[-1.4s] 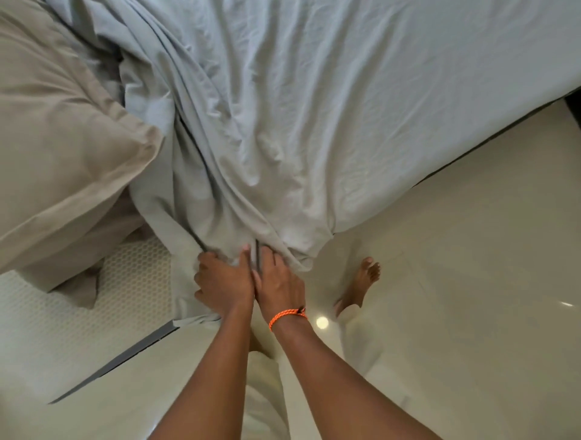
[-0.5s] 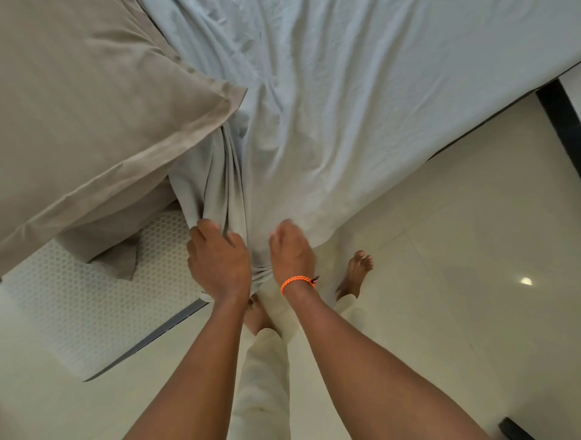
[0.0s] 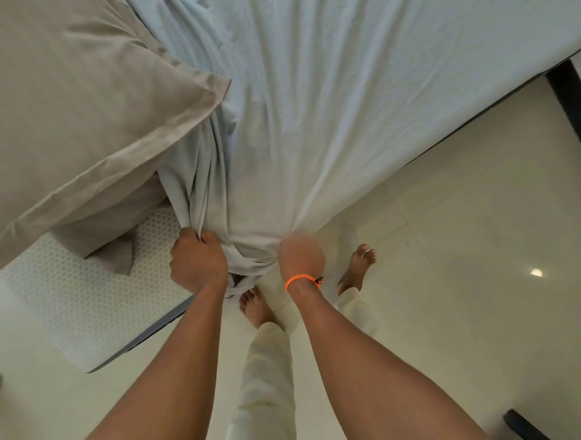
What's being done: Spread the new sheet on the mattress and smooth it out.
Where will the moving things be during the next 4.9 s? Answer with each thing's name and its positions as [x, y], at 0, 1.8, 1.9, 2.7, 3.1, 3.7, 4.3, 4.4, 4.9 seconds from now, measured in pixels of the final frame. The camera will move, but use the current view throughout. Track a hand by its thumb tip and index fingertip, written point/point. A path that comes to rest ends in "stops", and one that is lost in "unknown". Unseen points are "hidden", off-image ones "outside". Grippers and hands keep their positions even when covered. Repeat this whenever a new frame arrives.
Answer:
light grey bed sheet: [327, 109] [314, 121] [314, 122] [318, 105] [321, 94] [322, 73] [320, 44] [329, 41] [326, 66]
left hand: [197, 235]/[198, 246] [289, 251]/[291, 238] [257, 257]/[263, 247] unknown
right hand: [292, 236]/[290, 250] [325, 217]/[316, 212] [319, 215]/[312, 214] unknown

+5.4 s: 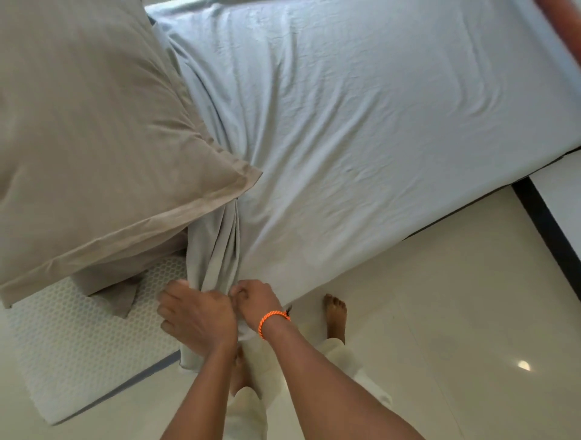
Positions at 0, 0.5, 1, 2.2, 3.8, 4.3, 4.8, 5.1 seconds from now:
light grey bed sheet: [345, 145] [356, 100] [356, 100] [304, 69] [245, 97] [244, 95] [234, 83] [244, 92]
left hand: [210, 302]/[189, 290] [311, 186]/[319, 180] [256, 122]/[256, 125] [188, 102]/[183, 105] [151, 52]/[147, 46] [174, 40]/[155, 28] [151, 51]/[151, 48] [159, 35]/[153, 27]
right hand: [243, 299]/[229, 304] [330, 194]/[319, 197] [281, 132]/[278, 142] [209, 82]/[215, 82] [176, 18]/[180, 22] [155, 2]/outside outside/[154, 2] [158, 26]/[152, 25]

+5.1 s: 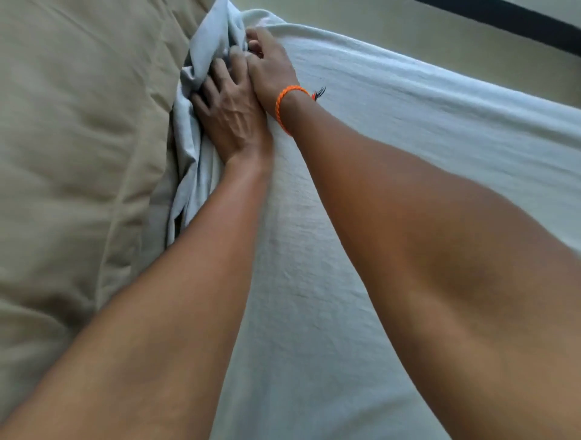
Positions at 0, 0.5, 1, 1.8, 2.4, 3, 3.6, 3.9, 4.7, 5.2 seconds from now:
light grey bed sheet: [304, 236] [414, 321] [435, 427] outside hidden hidden hidden hidden hidden hidden
beige pillow: [73, 154] [73, 154] [73, 154] [73, 154] [73, 154] [64, 223] [414, 344] [358, 336] [338, 301] [338, 301]
beige pillow: hidden [152, 211] [152, 211] [152, 211] [152, 211] [152, 211] [152, 211] [152, 211] [84, 235] outside
left hand: [232, 80]/[231, 63] [266, 296]/[252, 261] outside/[271, 411] outside unknown
right hand: [243, 65]/[239, 54] [257, 269]/[256, 241] [307, 407]/[324, 367] outside outside/[92, 269] [138, 361]/[115, 404] outside outside/[497, 392] [14, 228]/[99, 245] outside

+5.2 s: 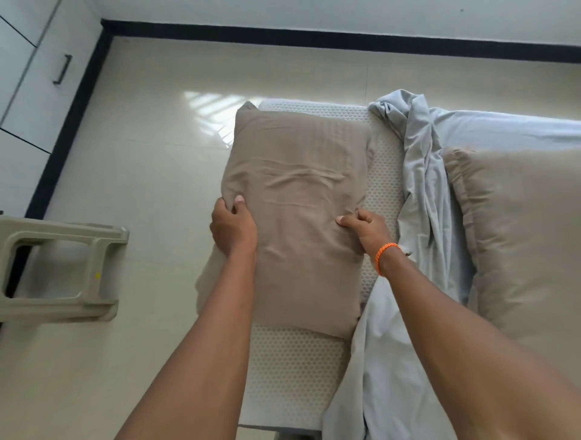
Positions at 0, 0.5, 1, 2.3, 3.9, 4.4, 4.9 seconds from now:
light grey bed sheet: [427, 245] [427, 245] [427, 245] [447, 261] [372, 362] [363, 346] [376, 315]
beige pillow: [295, 222] [308, 174] [571, 226] [569, 375] stops
left hand: [234, 197]/[232, 206] [221, 133]/[219, 153] [470, 183]/[446, 184] [399, 285]/[374, 266] [288, 358]/[291, 355] [287, 341]/[294, 335] [296, 309]/[308, 315]
right hand: [336, 219]/[354, 227] [374, 159]/[389, 180] outside [418, 315]/[421, 292] [260, 411]/[265, 401] unknown

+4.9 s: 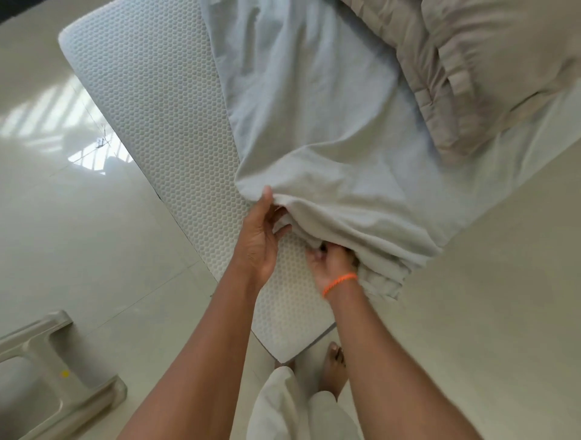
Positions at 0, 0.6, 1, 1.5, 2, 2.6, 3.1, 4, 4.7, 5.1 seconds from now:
light grey bed sheet: [345, 127] [368, 177] [362, 179] [324, 170] [301, 190] [282, 212] [284, 175] [306, 62] [270, 46] [245, 15]
left hand: [269, 187]/[287, 188] [292, 269]/[307, 276] [254, 269]/[273, 264] [177, 275]/[202, 264] [121, 258]/[147, 248] [157, 340]/[161, 336] [118, 291]/[130, 283] [192, 26]/[181, 32] outside outside
right hand: [324, 242]/[323, 233] [284, 342]/[281, 347] [297, 358]/[290, 359] [354, 264]/[335, 246] [317, 349]/[307, 340] [178, 400]/[181, 420] [180, 310]/[175, 309] [208, 63]/[199, 58] outside outside

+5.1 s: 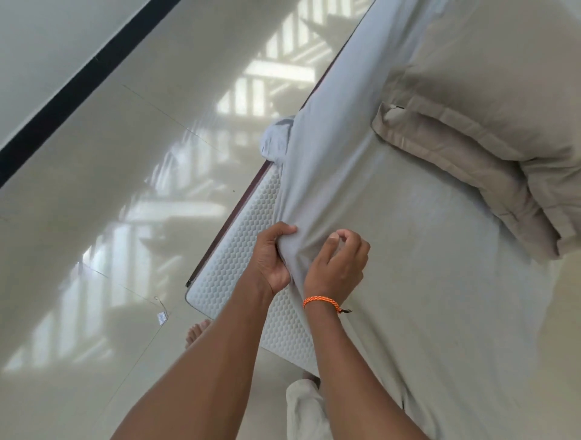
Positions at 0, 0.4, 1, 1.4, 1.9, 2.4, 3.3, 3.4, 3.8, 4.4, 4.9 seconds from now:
light grey bed sheet: [427, 254] [405, 259] [381, 255] [357, 260] [344, 262] [359, 254] [418, 297] [417, 297] [433, 335] [464, 352] [510, 387]
left hand: [302, 233]/[316, 222] [254, 243]/[252, 226] [202, 282]/[221, 271] [112, 292]/[103, 293] [95, 311]/[101, 295] [160, 313]/[162, 297] [280, 367]/[275, 358] [305, 381]/[304, 375] outside outside outside
right hand: [338, 237]/[338, 234] [293, 243]/[292, 240] [254, 251]/[255, 246] [229, 268]/[231, 261] [196, 309]/[188, 290] [192, 314]/[192, 282] [324, 373]/[318, 354] [352, 391]/[345, 369] outside/[448, 432] outside/[471, 430] outside

